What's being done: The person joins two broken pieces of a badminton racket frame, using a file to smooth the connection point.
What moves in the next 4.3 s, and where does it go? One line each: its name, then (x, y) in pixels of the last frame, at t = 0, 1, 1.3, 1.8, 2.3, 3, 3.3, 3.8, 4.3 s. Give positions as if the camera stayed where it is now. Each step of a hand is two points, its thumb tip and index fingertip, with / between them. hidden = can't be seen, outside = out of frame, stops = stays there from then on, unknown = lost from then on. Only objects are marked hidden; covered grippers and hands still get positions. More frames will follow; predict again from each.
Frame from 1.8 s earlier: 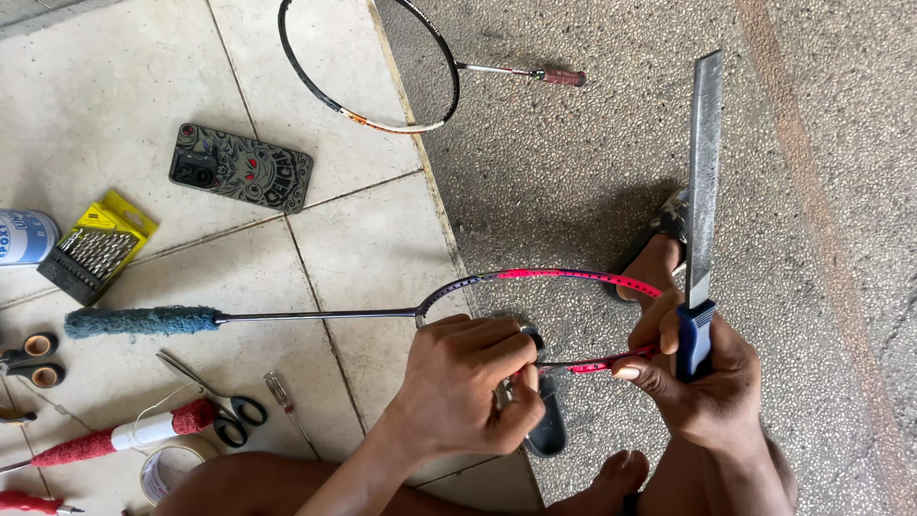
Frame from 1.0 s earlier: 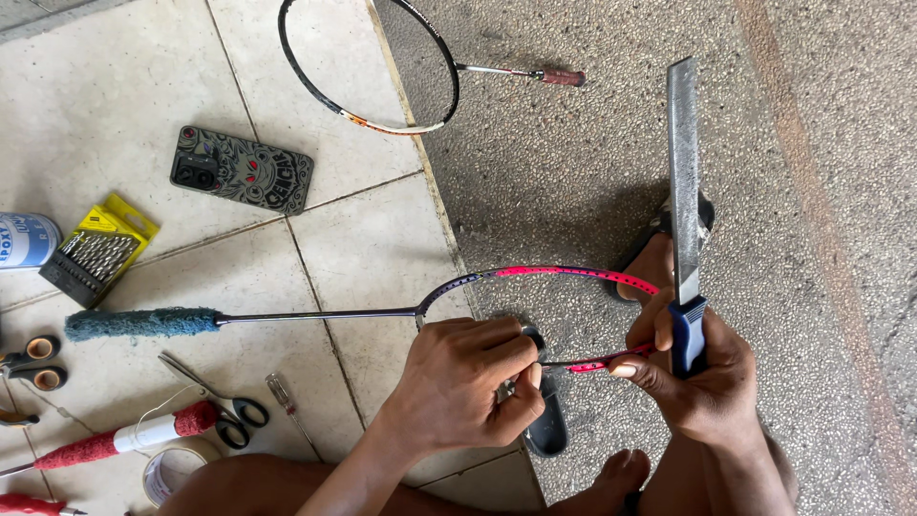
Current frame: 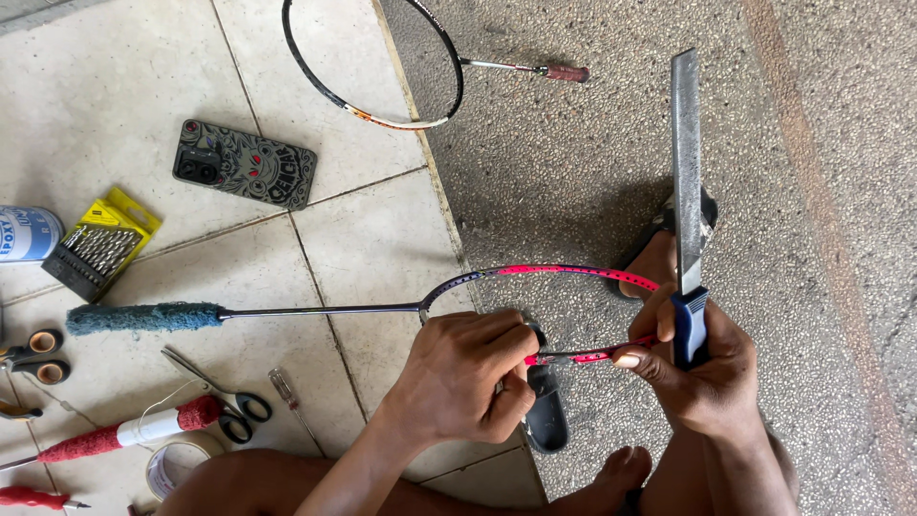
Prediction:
pink and navy badminton racket with blue grip: (423, 307) (417, 302) (407, 293) (407, 294) (403, 294) (416, 285) (419, 284) (426, 284) (435, 283)
flat metal file with blue handle: (689, 211) (671, 201) (670, 268) (557, 357) (595, 298) (590, 325) (555, 335) (563, 362) (568, 367)
left hand: (507, 374)/(503, 371) (526, 338)/(522, 343) (516, 319)/(514, 319) (518, 324)/(517, 320) (514, 320)/(516, 322) (522, 332)/(524, 335) (526, 342)/(526, 345) (532, 349)/(527, 354) (530, 350)/(525, 356)
right hand: (617, 360)/(663, 342) (650, 316)/(650, 308) (703, 388)/(651, 357) (559, 444)/(570, 408) (583, 400)/(605, 362) (589, 429)/(608, 384) (565, 416)/(566, 371) (570, 444)/(573, 398) (578, 453)/(583, 408)

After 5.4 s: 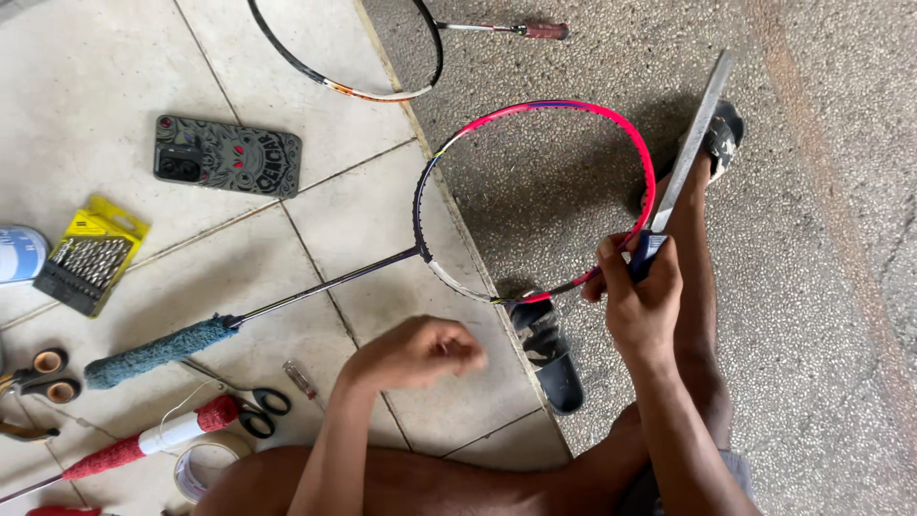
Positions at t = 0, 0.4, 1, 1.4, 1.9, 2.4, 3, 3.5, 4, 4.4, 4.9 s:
pink and navy badminton racket with blue grip: (421, 249) (350, 285) (319, 272) (318, 269) (326, 279) (336, 280) (353, 294) (346, 292) (332, 289) (325, 282) (350, 298)
flat metal file with blue handle: (685, 165) (653, 156) (519, 287) (489, 274) (497, 261) (460, 230) (453, 226) (484, 263) (484, 263) (480, 252) (480, 268)
left hand: (474, 364)/(476, 359) (358, 249)/(381, 218) (324, 233)/(333, 202) (320, 228)/(331, 200) (328, 243)/(336, 213) (346, 246)/(363, 259) (373, 276)/(395, 272) (366, 267)/(374, 287) (341, 257)/(353, 230) (330, 245)/(343, 217) (369, 269)/(368, 294)
right hand: (608, 244)/(630, 252) (597, 236)/(603, 237) (546, 340)/(538, 299) (517, 314)/(497, 279) (532, 301)/(511, 271) (489, 270)/(468, 235) (491, 274)/(461, 241) (508, 305)/(492, 269) (512, 297)/(494, 266) (507, 289)/(487, 257) (510, 311)/(491, 275)

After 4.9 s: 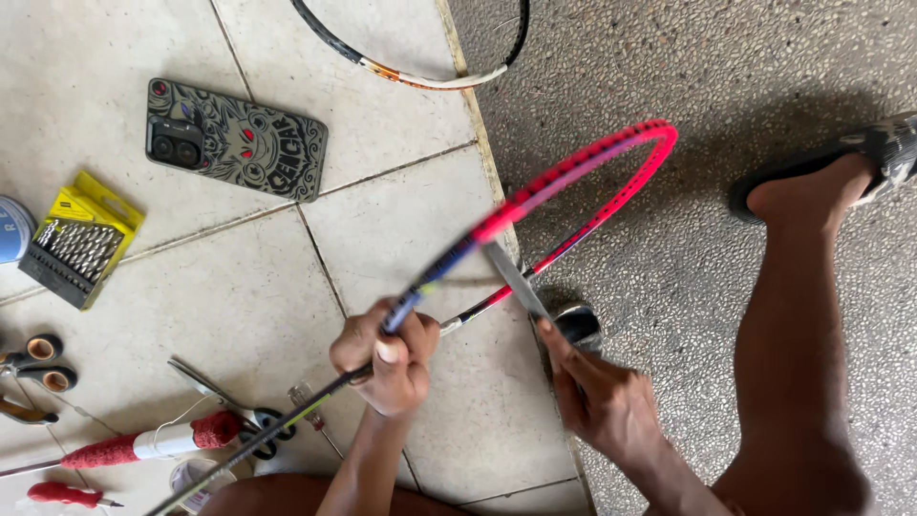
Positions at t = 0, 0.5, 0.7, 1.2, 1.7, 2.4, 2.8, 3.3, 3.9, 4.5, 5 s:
pink and navy badminton racket with blue grip: (371, 367) (401, 419) (408, 426) (434, 475) (456, 499) (468, 505) (471, 505) (441, 479) (425, 427) (424, 420) (434, 428)
flat metal file with blue handle: (534, 308) (531, 285) (537, 318) (532, 283) (541, 325) (539, 312) (535, 297) (542, 327) (543, 327) (542, 324) (536, 301)
left hand: (398, 340)/(394, 352) (456, 418)/(490, 380) (468, 429)/(501, 388) (517, 493)/(554, 435) outside/(539, 466) outside/(532, 466) outside/(529, 467) (511, 492)/(487, 456) (453, 438)/(462, 422) (448, 430)/(453, 417) (463, 448)/(464, 424)
right hand: (563, 365)/(548, 324) (559, 352)/(547, 302) (564, 384)/(551, 337) (559, 342)/(545, 300) (565, 380)/(550, 338) (563, 372)/(552, 326) (558, 355)/(545, 310) (561, 380)/(554, 346) (564, 382)/(553, 351) (569, 385)/(554, 346) (559, 358)/(550, 321)

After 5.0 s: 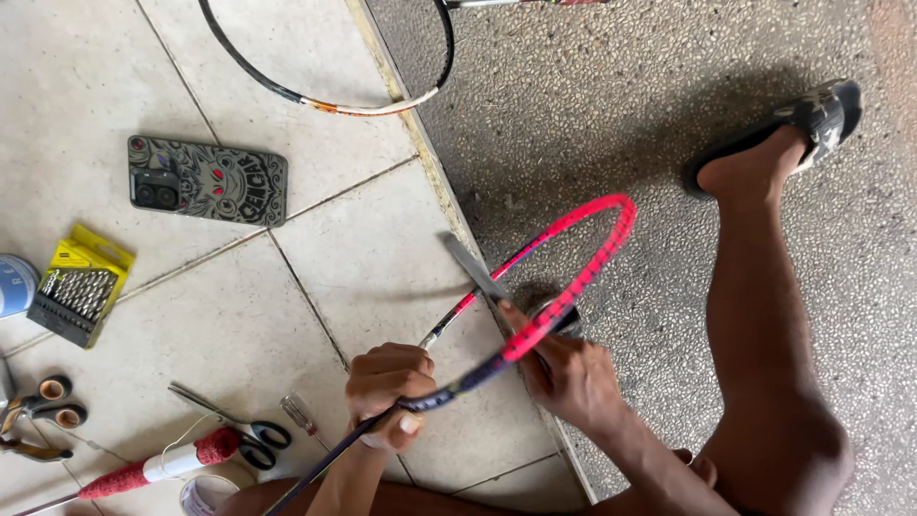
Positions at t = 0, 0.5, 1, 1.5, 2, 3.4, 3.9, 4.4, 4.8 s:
pink and navy badminton racket with blue grip: (396, 407) (394, 420) (409, 463) (443, 472) (447, 474) (400, 431) (343, 368) (317, 328) (312, 321)
flat metal file with blue handle: (496, 294) (501, 310) (499, 318) (495, 289) (503, 309) (487, 283) (502, 311) (494, 285) (498, 307)
left hand: (415, 417)/(428, 404) (430, 428)/(432, 410) (475, 470)/(453, 436) (516, 483)/(479, 442) (520, 486)/(477, 444) (444, 438)/(444, 424) (361, 329)/(401, 355) (321, 273)/(360, 310) (310, 265)/(348, 302)
right hand: (523, 343)/(509, 310) (532, 364)/(513, 323) (529, 366)/(511, 329) (528, 337)/(507, 298) (535, 359)/(512, 321) (521, 327)/(497, 291) (536, 360)/(504, 320) (528, 334)/(498, 296) (530, 352)/(508, 317)

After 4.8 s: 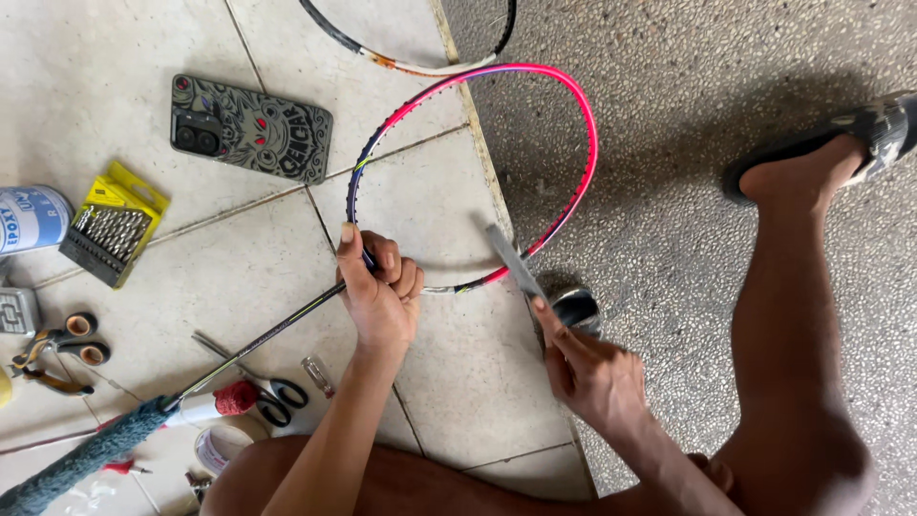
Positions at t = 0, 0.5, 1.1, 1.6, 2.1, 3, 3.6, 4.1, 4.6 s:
pink and navy badminton racket with blue grip: (345, 285) (361, 315) (387, 340) (391, 342) (395, 348) (443, 418) (462, 439) (459, 425) (406, 364)
flat metal file with blue handle: (532, 291) (523, 262) (536, 282) (537, 289) (541, 286) (539, 298) (540, 300) (533, 265) (543, 290)
left hand: (348, 228)/(383, 269) (379, 277)/(396, 310) (413, 322)/(434, 337) (416, 327)/(436, 343) (417, 337)/(433, 346) (507, 433)/(480, 403) (537, 450)/(497, 413) (531, 429)/(488, 403) (432, 360)/(449, 363)
right hand: (559, 340)/(543, 302) (558, 316)/(533, 275) (565, 330)/(538, 290) (563, 342)/(538, 300) (561, 333)/(550, 296) (559, 348)/(550, 309) (560, 354)/(553, 311) (554, 316)/(544, 273) (565, 342)/(556, 302)

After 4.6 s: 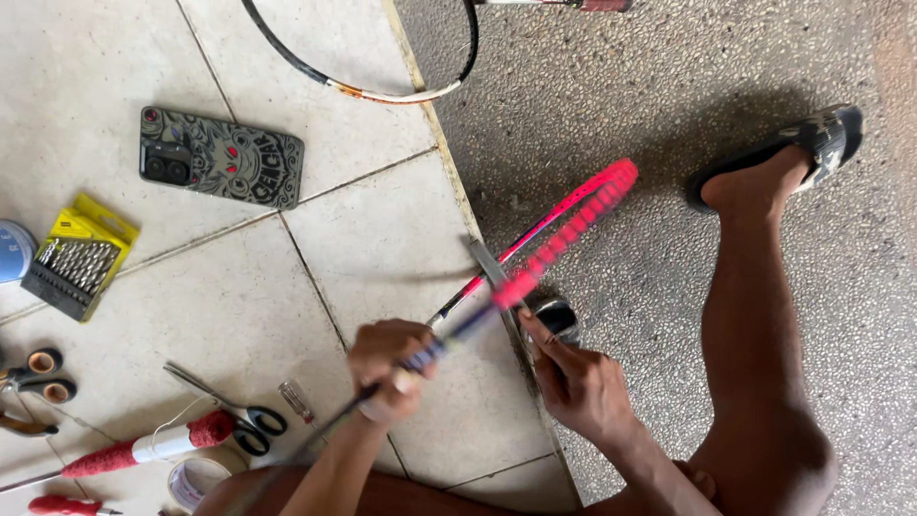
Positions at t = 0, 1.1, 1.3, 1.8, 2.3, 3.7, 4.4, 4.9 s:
pink and navy badminton racket with blue grip: (380, 384) (316, 292) (324, 284) (323, 282) (325, 283) (342, 308) (361, 337) (383, 352)
flat metal file with blue handle: (516, 304) (507, 282) (515, 300) (511, 283) (515, 297) (505, 291) (509, 295) (500, 265)
left hand: (404, 379)/(424, 381) (316, 238)/(355, 277) (328, 230)/(362, 274) (326, 224)/(358, 268) (326, 226)/(361, 271) (346, 256)/(382, 292) (379, 301)/(405, 330) (423, 330)/(421, 352)
right hand: (540, 354)/(529, 315) (538, 328)/(512, 292) (544, 345)/(528, 310) (543, 328)/(526, 294) (545, 344)/(529, 308) (534, 340)/(510, 298) (536, 346)/(511, 311) (530, 310)/(511, 275)

